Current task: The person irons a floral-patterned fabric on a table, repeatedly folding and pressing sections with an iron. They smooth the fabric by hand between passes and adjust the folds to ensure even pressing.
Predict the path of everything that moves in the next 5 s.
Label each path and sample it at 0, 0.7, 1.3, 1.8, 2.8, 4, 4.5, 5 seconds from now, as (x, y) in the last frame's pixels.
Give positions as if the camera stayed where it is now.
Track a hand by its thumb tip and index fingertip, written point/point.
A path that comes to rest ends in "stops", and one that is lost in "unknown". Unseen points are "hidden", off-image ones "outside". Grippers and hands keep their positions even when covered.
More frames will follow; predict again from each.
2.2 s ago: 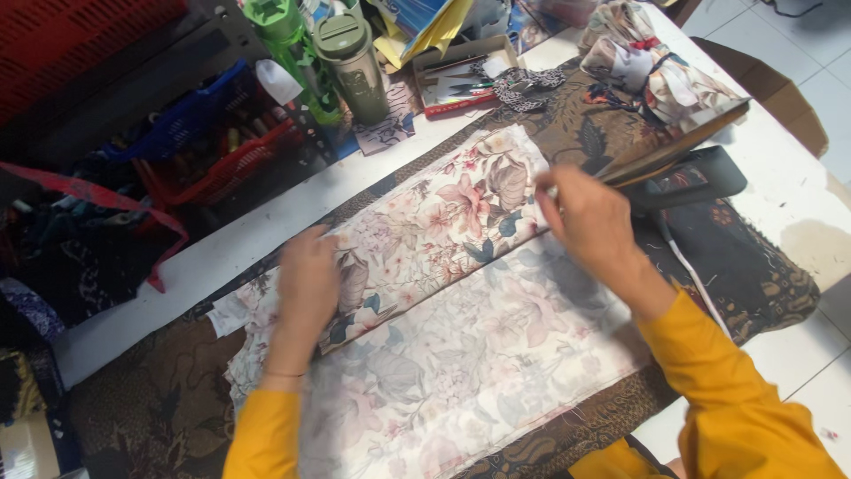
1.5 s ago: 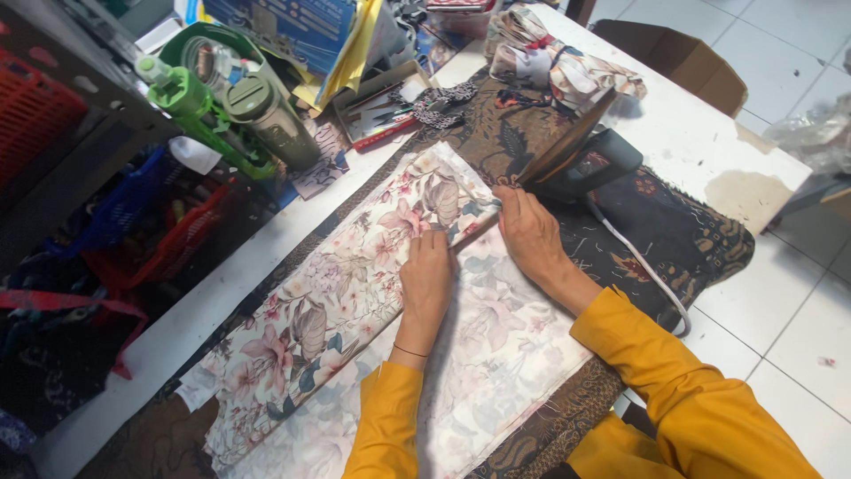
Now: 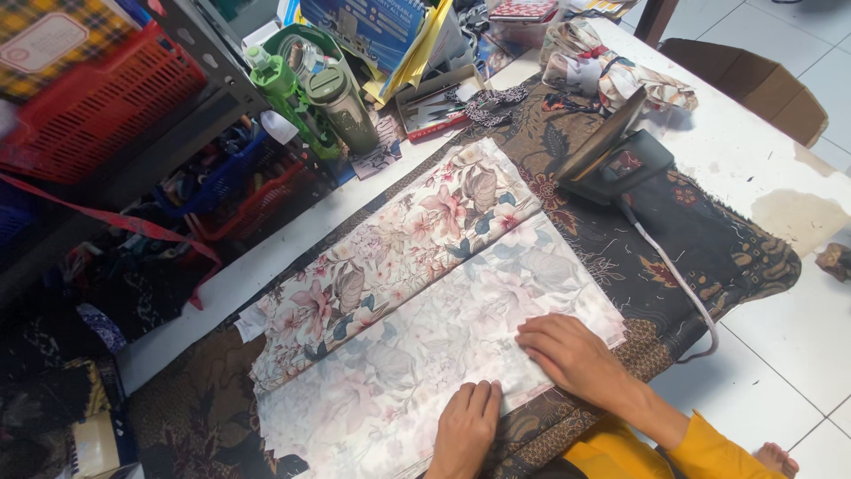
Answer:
floral fabric piece: (439, 346) (432, 338) (435, 336) (446, 345) (454, 338) (435, 342) (418, 334) (419, 344)
left hand: (492, 409)/(493, 380) (480, 402)/(487, 383) (488, 383)/(488, 373) (324, 473)/(330, 441) (358, 468)/(338, 450) (348, 447)/(335, 428) (482, 340)/(463, 315) (531, 331)/(528, 319)
right hand: (531, 354)/(522, 339) (533, 388)/(524, 363) (527, 367)/(518, 352) (591, 321)/(572, 305) (589, 300)/(594, 292) (576, 310)/(581, 284) (565, 296)/(565, 276) (576, 286)/(573, 275)

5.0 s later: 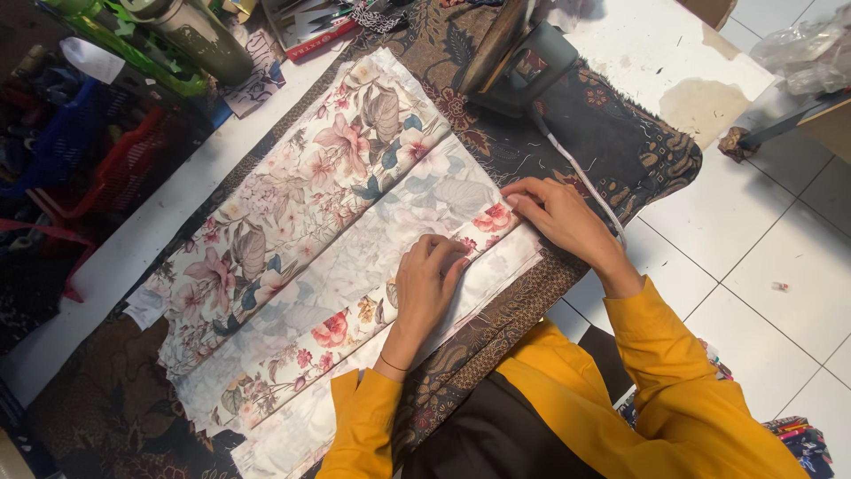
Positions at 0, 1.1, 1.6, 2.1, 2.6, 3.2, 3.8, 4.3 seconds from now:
floral fabric piece: (352, 286) (363, 279) (373, 291) (380, 295) (368, 292) (372, 278) (363, 288) (357, 284)
left hand: (465, 262)/(461, 249) (435, 286)/(418, 260) (291, 405)/(278, 387) (274, 434)/(262, 419) (272, 432)/(254, 415) (294, 422)/(324, 371) (337, 388)/(366, 349) (369, 342)/(391, 317)
right hand: (509, 206)/(507, 192) (478, 294)/(479, 241) (472, 311)/(470, 264) unknown

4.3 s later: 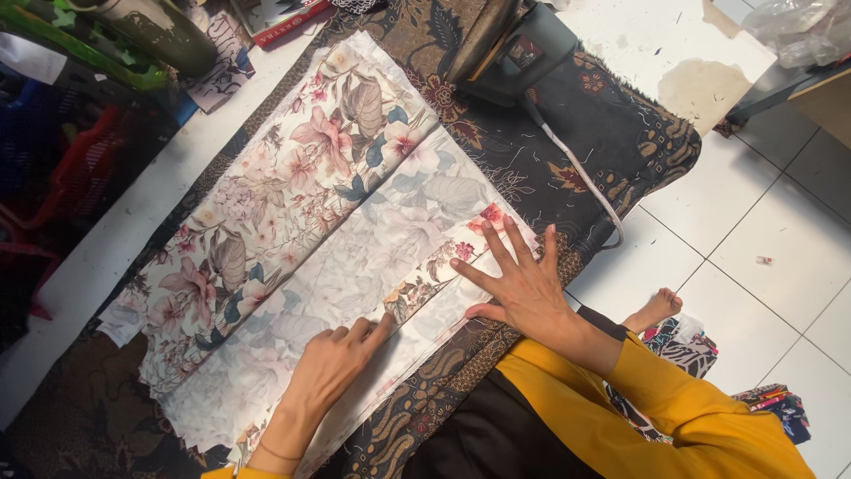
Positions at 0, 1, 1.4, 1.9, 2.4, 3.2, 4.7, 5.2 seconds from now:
grey clothes iron: (509, 51) (509, 51) (509, 51) (509, 51) (494, 92) (491, 227) (507, 234) (492, 235)
floral fabric piece: (343, 286) (352, 289) (353, 290) (352, 293) (350, 283) (342, 292) (355, 302) (357, 302)
left hand: (358, 345)/(380, 318) (414, 310)/(455, 273) (411, 310)/(458, 271) (416, 310)/(465, 271) (421, 304)/(468, 266) (373, 344)/(357, 303) (261, 457)/(243, 434) (263, 448)/(245, 427)
right hand: (469, 319)/(453, 264) (465, 296)/(457, 251) (472, 306)/(475, 239) (503, 242)/(518, 181) (513, 121)/(531, 99) (507, 250)/(508, 219) (532, 241)/(530, 223) (523, 253)/(524, 213)

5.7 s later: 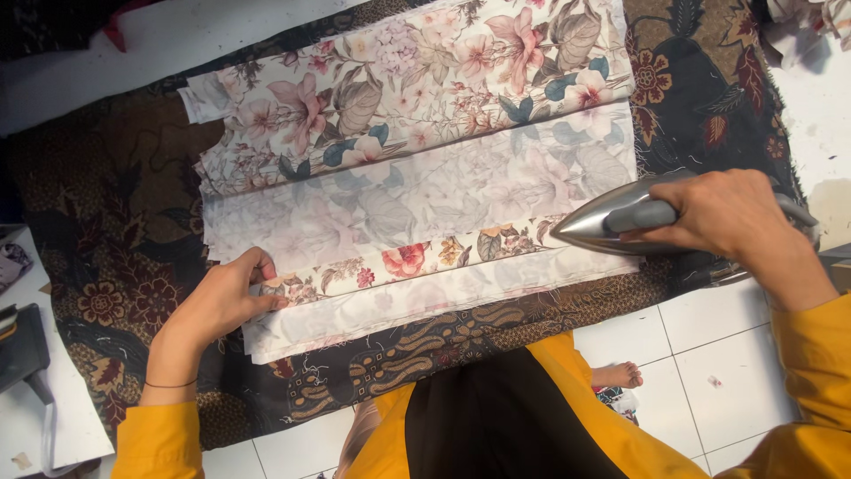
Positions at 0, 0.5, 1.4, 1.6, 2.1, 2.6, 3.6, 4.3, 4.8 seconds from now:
grey clothes iron: (632, 216) (554, 230) (464, 247) (439, 248) (375, 263) (343, 270) (401, 251) (368, 258) (487, 214)
floral fabric piece: (425, 213) (419, 214) (411, 215) (404, 216) (395, 222) (398, 222) (436, 202) (434, 202) (416, 202)
left hand: (282, 302)/(268, 276) (277, 302)/(261, 275) (268, 314)/(253, 283) (267, 317)/(252, 285) (256, 320)/(243, 287) (225, 299)/(220, 289) (242, 289)/(242, 283) (274, 285)/(248, 277) (297, 280)/(255, 267)
right hand: (636, 239)/(654, 210) (557, 247)/(573, 222) (446, 279)/(468, 241) (420, 283)/(438, 245) (345, 303)/(360, 263) (303, 312)/(321, 272) (376, 287)/(391, 245) (343, 290)/(350, 262) (482, 253)/(493, 219)

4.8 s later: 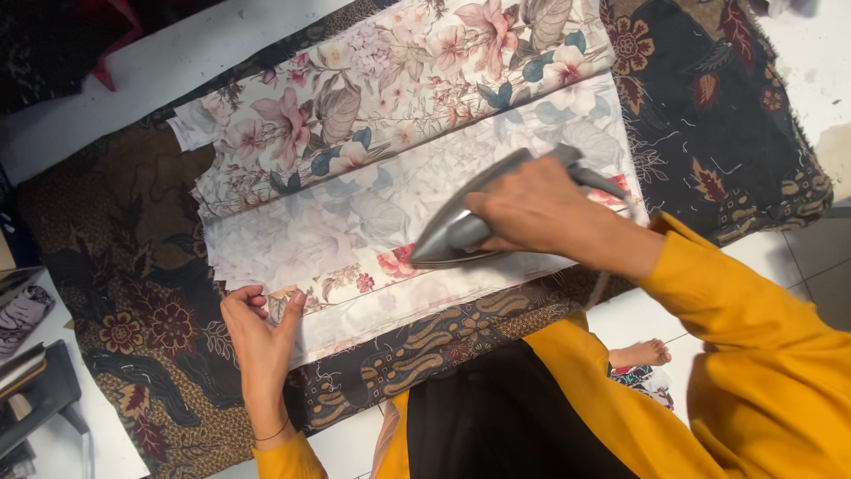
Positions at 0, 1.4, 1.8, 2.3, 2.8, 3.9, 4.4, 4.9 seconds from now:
grey clothes iron: (485, 210) (770, 28) (750, 27) stops
floral fabric piece: (412, 206) (428, 205) (439, 197) (436, 171) (397, 61) (384, 47) (384, 50) (396, 49)
left hand: (302, 297)/(259, 289) (320, 317)/(312, 304) (317, 308)/(314, 296) (250, 218)/(249, 209) (216, 73)/(212, 67) (212, 72)/(209, 71) (211, 69)/(202, 63) (349, 70)/(337, 15)
right hand: (483, 249)/(490, 214) (803, 32)/(782, 27) (686, 152)/(706, 137) (603, 127)/(592, 120) outside outside outside (459, 22)/outside

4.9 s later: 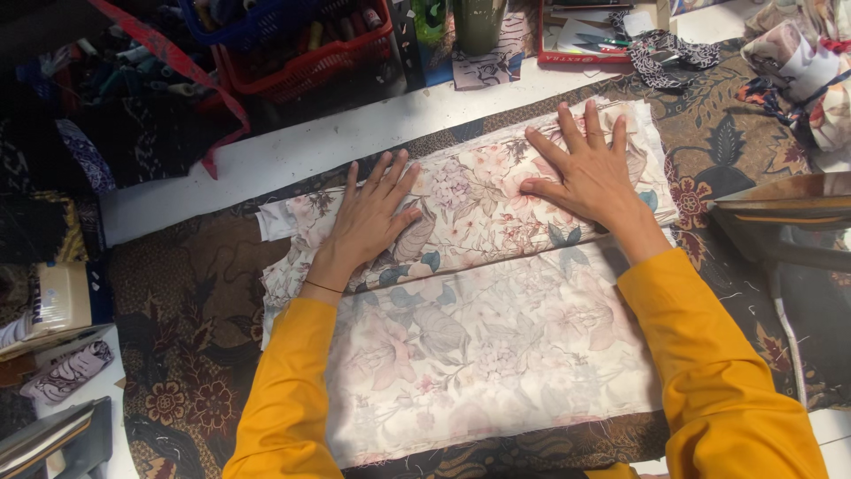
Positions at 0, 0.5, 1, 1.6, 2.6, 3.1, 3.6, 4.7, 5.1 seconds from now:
floral fabric piece: (465, 206) (474, 213) (465, 238) stops
floral fabric piece: (481, 353) (481, 353) (481, 353) (472, 339) (456, 321) (454, 323) (441, 321) (485, 323) (486, 321)
left hand: (419, 212)/(415, 167) (405, 213)/(389, 164) (489, 437)/(492, 405) (487, 432)/(488, 418) (554, 397)/(537, 360) (600, 383)/(633, 368) (602, 385)/(628, 368) (343, 426)/(337, 388) (318, 440)/(309, 406)
right hand: (522, 184)/(528, 130) (543, 181)/(571, 113) (590, 361)/(586, 331) (619, 415)/(607, 387) (670, 363)/(676, 340) (673, 375)/(698, 345) (595, 408)/(632, 358) (590, 418)/(611, 372) (594, 410)/(615, 372)

